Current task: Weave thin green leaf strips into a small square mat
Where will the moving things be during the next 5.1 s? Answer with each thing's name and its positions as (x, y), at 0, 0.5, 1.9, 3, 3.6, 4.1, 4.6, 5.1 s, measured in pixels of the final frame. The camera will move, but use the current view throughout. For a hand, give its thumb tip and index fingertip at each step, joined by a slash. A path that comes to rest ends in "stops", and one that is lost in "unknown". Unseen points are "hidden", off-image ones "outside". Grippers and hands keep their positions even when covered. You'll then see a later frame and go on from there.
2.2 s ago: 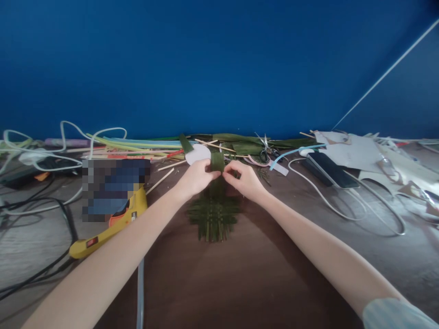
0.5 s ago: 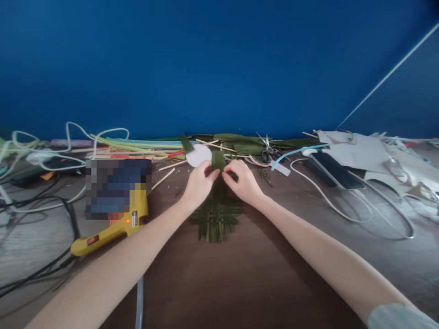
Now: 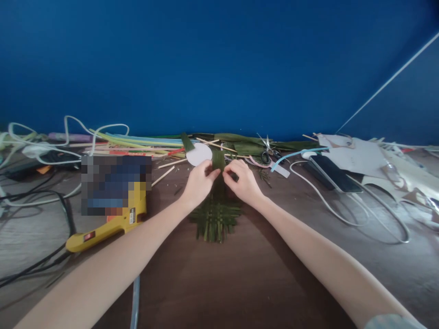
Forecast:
left hand: (218, 170)/(216, 174) (219, 170)/(215, 173) (218, 166)/(216, 162) (223, 173)/(221, 171) (224, 172)/(221, 169) (219, 167)/(215, 166) (222, 169)/(217, 172) (223, 172)/(220, 173)
right hand: (226, 173)/(227, 178) (225, 173)/(228, 178) (243, 167)/(246, 171) (227, 174)/(229, 177) (229, 172)/(231, 175) (242, 170)/(243, 173) (229, 169)/(228, 172) (229, 173)/(230, 177)

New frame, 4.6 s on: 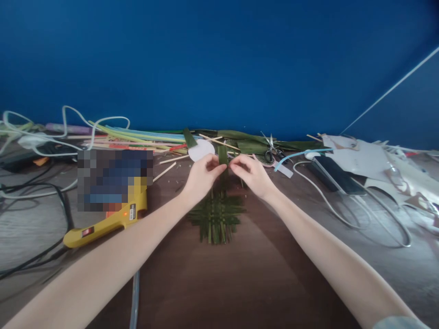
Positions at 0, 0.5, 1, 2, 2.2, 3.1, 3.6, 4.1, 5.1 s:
left hand: (225, 166)/(221, 169) (227, 169)/(224, 170) (227, 168)/(227, 162) (229, 170)/(224, 171) (229, 171)/(224, 170) (228, 168)/(223, 168) (230, 171)/(226, 175) (229, 171)/(224, 178) (226, 168)/(227, 172)
right hand: (233, 167)/(232, 170) (233, 171)/(233, 175) (244, 165)/(243, 168) (232, 171)/(233, 175) (233, 171)/(234, 175) (243, 166)/(241, 167) (233, 171)/(234, 175) (234, 174)/(235, 177) (245, 162)/(244, 166)

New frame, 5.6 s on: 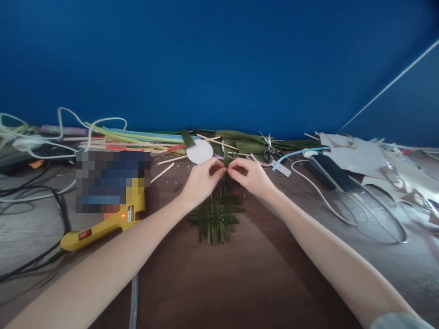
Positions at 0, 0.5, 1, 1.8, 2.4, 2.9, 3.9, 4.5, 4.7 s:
wide green leaf piece: (250, 148) (250, 148) (250, 148) (250, 148) (249, 147) (251, 149) (222, 162) (224, 163) (218, 159)
left hand: (225, 170)/(224, 174) (225, 171)/(224, 175) (222, 166)/(222, 170) (223, 168)/(225, 171) (222, 168)/(224, 171) (221, 167)/(223, 169) (223, 165)/(223, 162) (227, 167)/(228, 163) (222, 163)/(223, 157)
right hand: (230, 172)/(230, 175) (240, 164)/(239, 167) (242, 161)/(243, 163) (252, 162)/(248, 160) (254, 164)/(244, 154) (261, 150)/(260, 142) (232, 167)/(230, 168) (235, 166)/(233, 164) (242, 160)/(239, 162)

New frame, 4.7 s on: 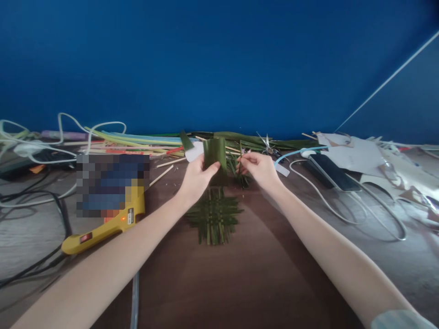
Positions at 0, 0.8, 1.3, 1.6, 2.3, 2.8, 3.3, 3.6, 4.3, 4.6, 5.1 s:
left hand: (220, 164)/(222, 158) (223, 168)/(222, 164) (225, 170)/(225, 166) (225, 168)/(225, 162) (225, 168)/(223, 164) (225, 170)/(225, 167) (225, 168)/(224, 163) (224, 167)/(222, 162) (225, 170)/(225, 166) (227, 170)/(225, 164) (222, 165)/(219, 159)
right hand: (240, 161)/(238, 163) (231, 169)/(230, 172) (232, 172)/(232, 174) (239, 166)/(239, 169) (233, 168)/(233, 172) (231, 173)/(232, 175) (243, 169)/(243, 170) (243, 170)/(245, 168) (230, 173)/(231, 175) (232, 173)/(233, 175) (240, 168)/(241, 169)

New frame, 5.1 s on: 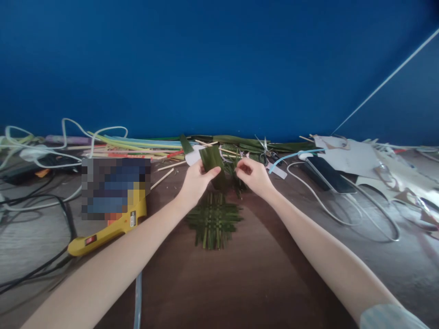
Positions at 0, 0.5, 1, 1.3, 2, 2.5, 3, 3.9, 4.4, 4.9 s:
wide green leaf piece: (213, 166) (212, 167) (220, 172) (224, 176) (214, 168) (223, 171) (226, 175) (221, 173) (225, 176) (221, 174)
left hand: (221, 168)/(218, 162) (219, 167)/(216, 162) (227, 176)/(225, 171) (230, 178)/(230, 173) (222, 168)/(220, 166) (228, 175)/(228, 170) (230, 179)/(231, 173) (228, 175)/(228, 170) (232, 180)/(230, 173) (229, 176)/(228, 170)
right hand: (239, 171)/(240, 172) (242, 173)/(245, 177) (230, 182)/(231, 186) (233, 181)/(235, 187) (243, 173)/(244, 177) (237, 174)/(235, 179) (234, 180)/(235, 185) (234, 176)/(234, 181) (232, 182)/(236, 186) (242, 176)/(243, 179)

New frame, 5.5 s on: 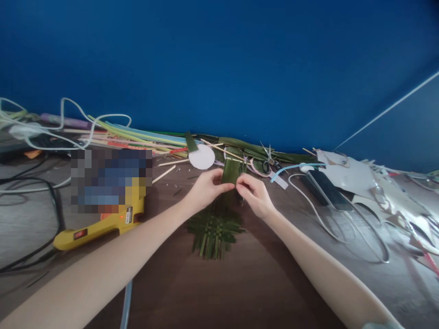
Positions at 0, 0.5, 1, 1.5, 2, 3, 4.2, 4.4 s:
wide green leaf piece: (231, 180) (233, 180) (232, 180) (231, 181) (223, 173) (231, 183) (224, 174) (227, 175)
left hand: (237, 187)/(233, 180) (238, 187)/(235, 183) (235, 185)/(231, 186) (236, 185)/(226, 187) (229, 173)/(225, 174) (234, 185)/(223, 189) (228, 174)/(228, 176) (230, 176)/(228, 179)
right hand: (237, 186)/(239, 192) (237, 187)/(241, 194) (238, 187)/(242, 193) (240, 185)/(243, 191) (247, 180)/(248, 183) (236, 187)/(238, 194) (250, 176)/(251, 180) (250, 174)/(248, 179)

